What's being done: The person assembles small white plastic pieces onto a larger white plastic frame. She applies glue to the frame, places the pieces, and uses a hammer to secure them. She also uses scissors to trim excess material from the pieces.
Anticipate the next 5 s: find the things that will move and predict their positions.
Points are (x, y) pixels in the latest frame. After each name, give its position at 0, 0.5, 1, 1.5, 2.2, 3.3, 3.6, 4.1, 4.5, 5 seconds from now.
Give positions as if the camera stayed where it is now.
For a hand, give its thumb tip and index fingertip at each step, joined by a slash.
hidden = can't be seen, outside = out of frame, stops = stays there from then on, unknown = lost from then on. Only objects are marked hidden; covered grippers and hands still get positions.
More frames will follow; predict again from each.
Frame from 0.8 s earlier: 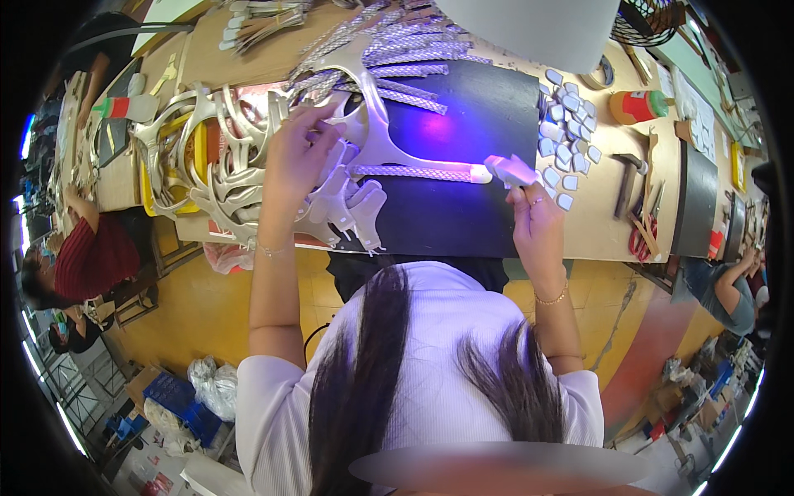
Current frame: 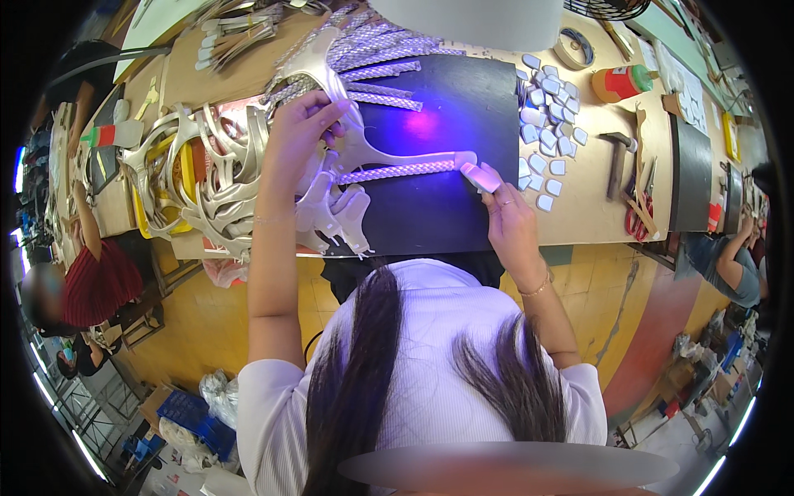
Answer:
silver sandal upper with braided strap: (350, 136) (302, 105) (390, 193) (410, 214) (413, 223) (413, 221) (414, 222) (417, 176) (395, 169) (342, 173)
hammer with white-wrapped head: (485, 182) (530, 176) (539, 175) (500, 132) (488, 109) (496, 128) (480, 122) (541, 134) (590, 187) (595, 209)
left hand: (344, 103)/(342, 113) (328, 135)/(332, 123) (370, 246)/(400, 235) (450, 149)/(460, 129) (448, 158)/(455, 136) (448, 156)/(457, 134) (448, 157)/(456, 135) (409, 208)/(441, 179) (400, 212)/(415, 198) (310, 158)/(328, 141)
right hand: (485, 194)/(484, 164) (526, 185)/(527, 163) (530, 181)/(531, 161) (492, 140)/(495, 116) (485, 129)/(483, 103) (490, 140)/(493, 116) (485, 131)/(482, 108) (536, 146)/(542, 130) (585, 191)/(597, 181) (502, 142)/(497, 84)

